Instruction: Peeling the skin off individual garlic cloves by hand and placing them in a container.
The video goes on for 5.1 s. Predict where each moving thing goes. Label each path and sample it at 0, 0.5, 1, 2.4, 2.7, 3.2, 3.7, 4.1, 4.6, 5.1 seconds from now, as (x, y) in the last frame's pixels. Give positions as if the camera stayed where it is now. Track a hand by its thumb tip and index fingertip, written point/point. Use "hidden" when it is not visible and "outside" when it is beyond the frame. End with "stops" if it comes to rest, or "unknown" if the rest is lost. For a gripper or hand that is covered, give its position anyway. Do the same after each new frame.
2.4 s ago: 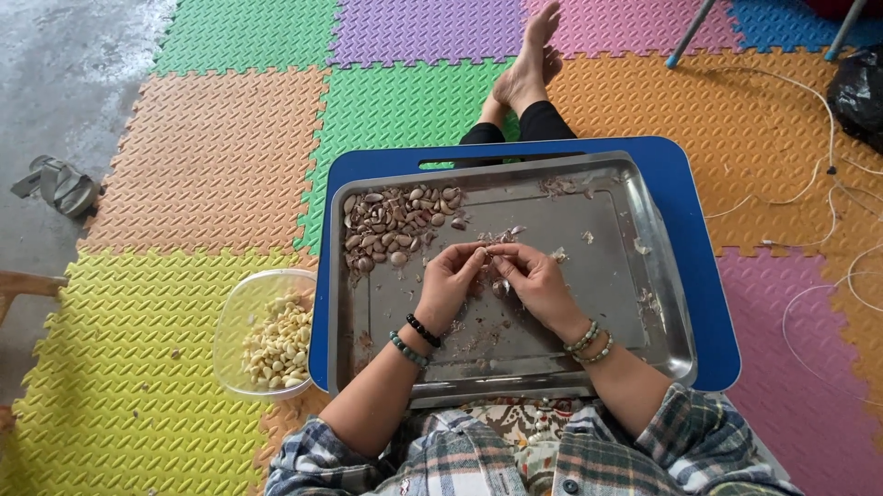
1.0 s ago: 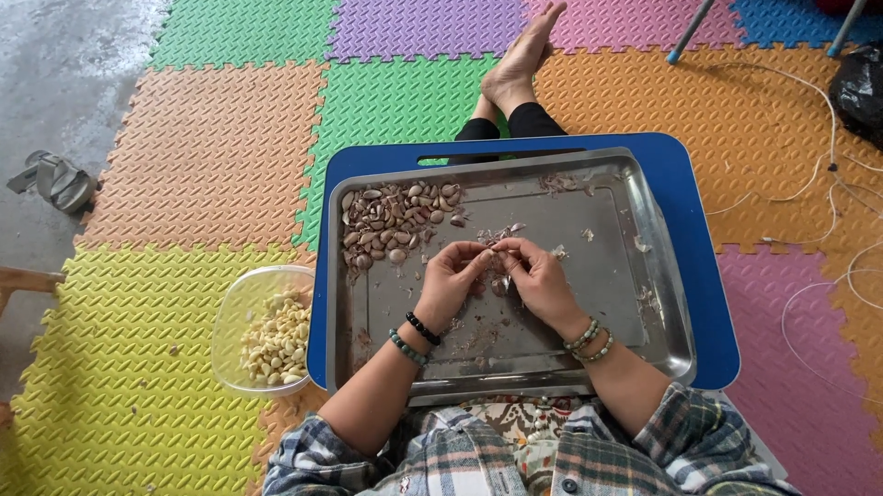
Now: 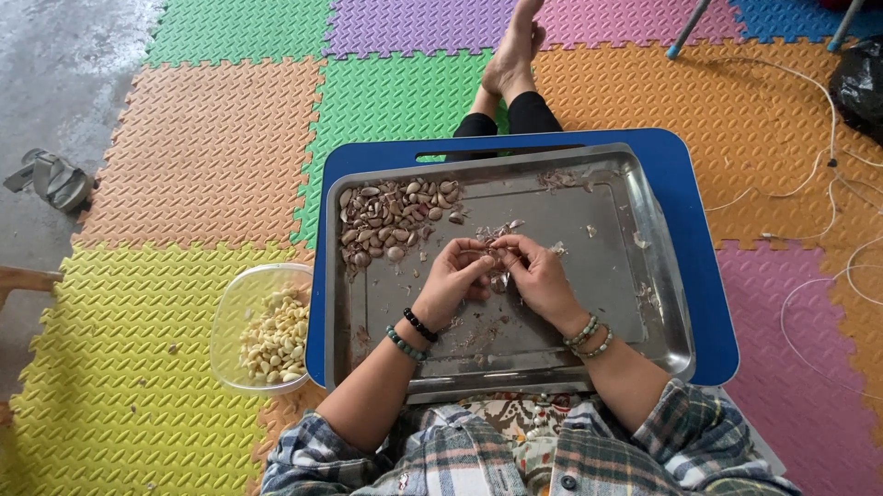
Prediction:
garlic clove: (493, 255) (494, 263) (483, 242) stops
left hand: (489, 258)/(483, 247) (495, 265)/(493, 254) (480, 245)/(477, 234) (481, 246)/(485, 243) (480, 247)/(484, 243) (481, 247)/(480, 242) (480, 247)/(480, 245) (473, 237)/(481, 238) stops
right hand: (501, 251)/(492, 250) (509, 238)/(502, 234) (499, 240)/(493, 231) (499, 250)/(492, 244) (498, 248)/(493, 243) (495, 249)/(486, 243) (492, 250)/(486, 247) (498, 245)/(493, 229) (491, 247)/(486, 241) (491, 247)/(487, 241)

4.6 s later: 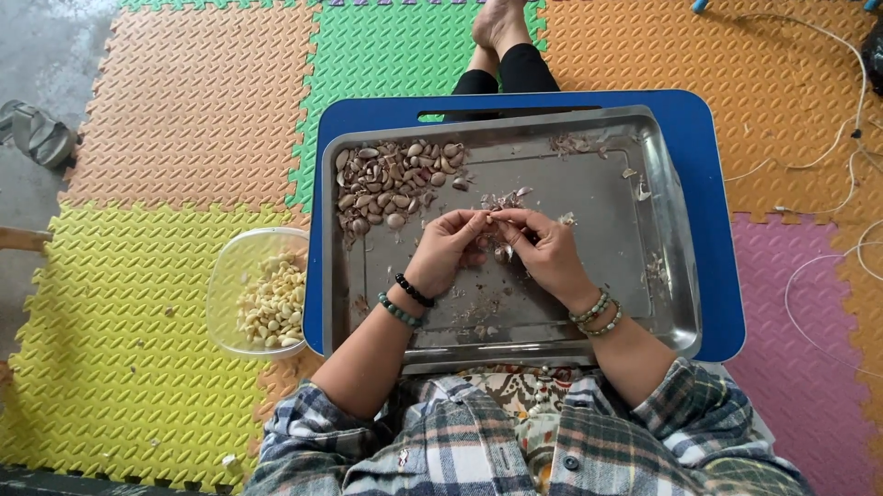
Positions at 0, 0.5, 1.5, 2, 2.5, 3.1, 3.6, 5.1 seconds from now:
left hand: (482, 211)/(489, 217) (484, 212)/(490, 218) (492, 223)/(493, 215) (485, 218)/(492, 211) (486, 221)/(488, 216) stops
right hand: (500, 224)/(494, 217) (500, 224)/(496, 217) (507, 218)/(503, 215) (506, 221)/(499, 207) (515, 217)/(513, 213) (507, 223)/(498, 208) (502, 225)/(495, 215) (514, 209)/(508, 206)

